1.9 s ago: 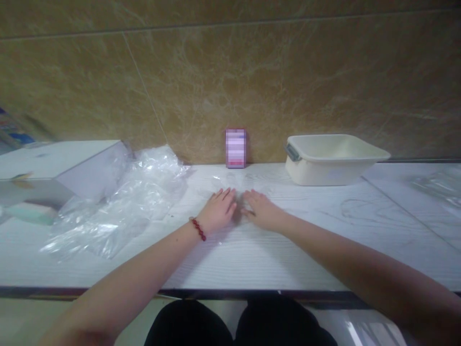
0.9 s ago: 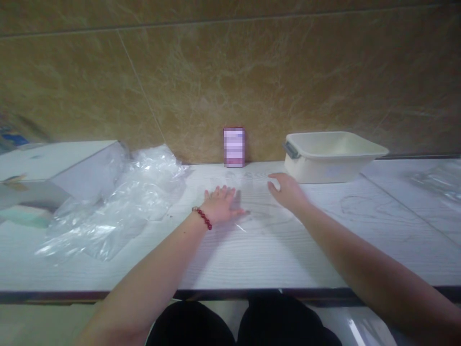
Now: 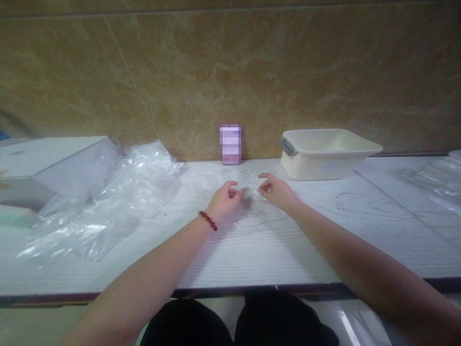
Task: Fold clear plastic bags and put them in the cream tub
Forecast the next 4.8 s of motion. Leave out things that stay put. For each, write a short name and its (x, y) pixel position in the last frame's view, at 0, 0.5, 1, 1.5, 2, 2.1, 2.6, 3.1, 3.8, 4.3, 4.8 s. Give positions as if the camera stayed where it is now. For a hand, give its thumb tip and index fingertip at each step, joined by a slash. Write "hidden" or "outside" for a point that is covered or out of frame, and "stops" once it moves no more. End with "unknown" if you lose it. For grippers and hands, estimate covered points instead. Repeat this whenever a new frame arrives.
left hand: (242, 192)/(239, 184) (241, 193)/(240, 193) (234, 194)/(236, 189) (241, 200)/(246, 195) (220, 192)/(220, 192) (206, 184)/(205, 184) (196, 185)/(194, 186) (194, 183)/(189, 182) (202, 176)/(201, 178) (209, 176)/(208, 178) (203, 188)/(205, 187)
right hand: (261, 190)/(258, 178) (253, 191)/(251, 187) (255, 200)/(251, 193) (256, 207)/(250, 192) (261, 213)/(253, 194) (260, 213)/(252, 194) (257, 202)/(251, 192) (257, 199)/(251, 194) (251, 195)/(246, 189) (215, 187)/(211, 171) (223, 191)/(221, 193)

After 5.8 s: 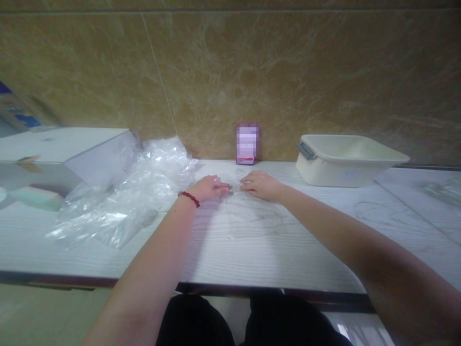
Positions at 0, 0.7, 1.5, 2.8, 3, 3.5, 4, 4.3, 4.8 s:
clear plastic bag: (251, 201) (250, 201) (251, 202) (251, 201) (249, 205) (246, 208) (249, 227) (251, 237) (248, 206)
left hand: (227, 190)/(227, 187) (226, 196)/(227, 188) (224, 189)/(224, 181) (236, 214)/(236, 218) (234, 219)/(234, 222) (229, 216)/(230, 218) (229, 259)/(242, 237) (227, 252)/(239, 249) (230, 203)/(227, 206)
right hand: (246, 191)/(239, 190) (251, 189)/(241, 192) (285, 231)/(279, 230) (282, 221)/(276, 208) (276, 229)/(264, 210) (263, 220)/(251, 208) (274, 244)/(255, 236) (283, 254)/(261, 242) (271, 202)/(272, 205)

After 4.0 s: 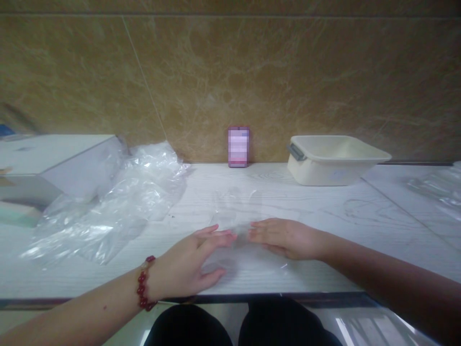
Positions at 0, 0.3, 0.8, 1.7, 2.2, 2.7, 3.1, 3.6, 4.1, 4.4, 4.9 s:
clear plastic bag: (241, 233) (243, 243) (241, 211) (241, 210) (242, 210) (243, 209) (243, 210) (243, 210) (244, 210) stops
left hand: (221, 268)/(234, 244) (219, 261)/(232, 256) (222, 208)/(220, 211) (222, 201)/(219, 191) (227, 195)/(227, 191) (228, 196)/(228, 188) (238, 204)/(241, 195) (250, 226)/(249, 206) (246, 220)/(246, 202) (245, 219)/(244, 201) unknown
right hand: (266, 249)/(247, 242) (275, 259)/(253, 248) (263, 205)/(264, 208) (259, 203)/(260, 191) (265, 190)/(264, 186) (262, 198)/(261, 189) (265, 199)/(257, 195) (257, 198)/(250, 193) (249, 214)/(248, 198) (250, 218)/(251, 198) (267, 222)/(262, 203)

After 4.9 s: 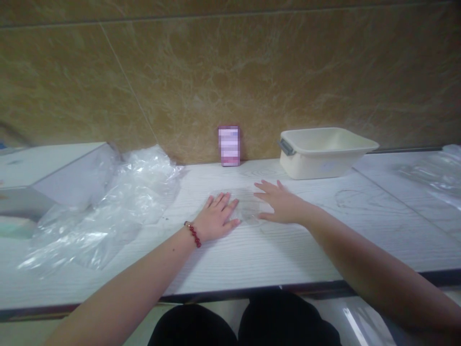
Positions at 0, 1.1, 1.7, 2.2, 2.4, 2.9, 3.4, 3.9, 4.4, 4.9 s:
clear plastic bag: (239, 207) (241, 195) (239, 201) (239, 203) (242, 201) (245, 205) (244, 206) (241, 200) (238, 191) (238, 190)
right hand: (258, 218)/(254, 200) (270, 175)/(254, 176) (253, 197)/(249, 199) (254, 199)/(249, 194) (255, 195)/(250, 192) (262, 196)/(262, 196) (263, 198)/(264, 197) (263, 187)/(263, 179) (258, 193)/(261, 186) (258, 189)/(261, 186)

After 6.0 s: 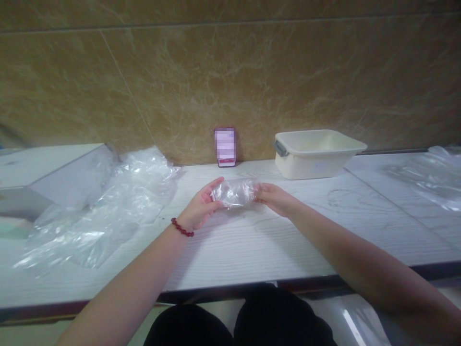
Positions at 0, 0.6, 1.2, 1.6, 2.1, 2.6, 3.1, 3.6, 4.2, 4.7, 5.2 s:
clear plastic bag: (236, 193) (236, 195) (235, 195) (234, 197) (236, 199) (236, 199) (237, 201) (237, 201) (236, 201) (238, 202) (233, 210)
left hand: (226, 203)/(224, 178) (222, 198)/(223, 181) (221, 200)/(217, 176) (221, 192)/(219, 186) (219, 195)/(215, 193) (221, 193)/(218, 189) (221, 194)/(219, 186) (221, 194)/(216, 193) (224, 200)/(222, 192) (228, 212)/(231, 194) (233, 222)/(242, 201)
right hand: (251, 194)/(253, 193) (251, 195)/(258, 193) (251, 195)/(258, 193) (251, 195)/(258, 193) (252, 195)/(257, 184) (254, 197)/(250, 180) (250, 192)/(248, 187) (253, 193)/(254, 193) (257, 192)/(250, 191) (251, 205)/(248, 194) (240, 204)/(234, 195)

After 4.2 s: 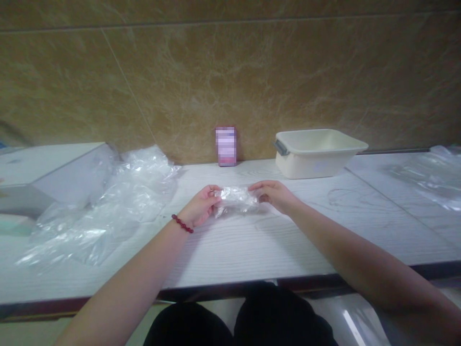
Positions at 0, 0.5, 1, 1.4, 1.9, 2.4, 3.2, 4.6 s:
clear plastic bag: (237, 200) (238, 201) (233, 209) (230, 212) (230, 212) hidden hidden (243, 209)
left hand: (224, 199)/(222, 191) (229, 210)/(232, 193) (234, 221)/(243, 199) (233, 217)/(242, 199) (231, 209)/(235, 198) (243, 212)/(248, 200) (240, 213)/(239, 199) (231, 214)/(225, 199)
right hand: (258, 191)/(251, 190) (251, 204)/(248, 193) (241, 202)/(234, 194) (236, 212)/(234, 197) (235, 216)/(235, 200) (240, 218)/(234, 204) (241, 219)/(237, 201) (264, 213)/(261, 197)

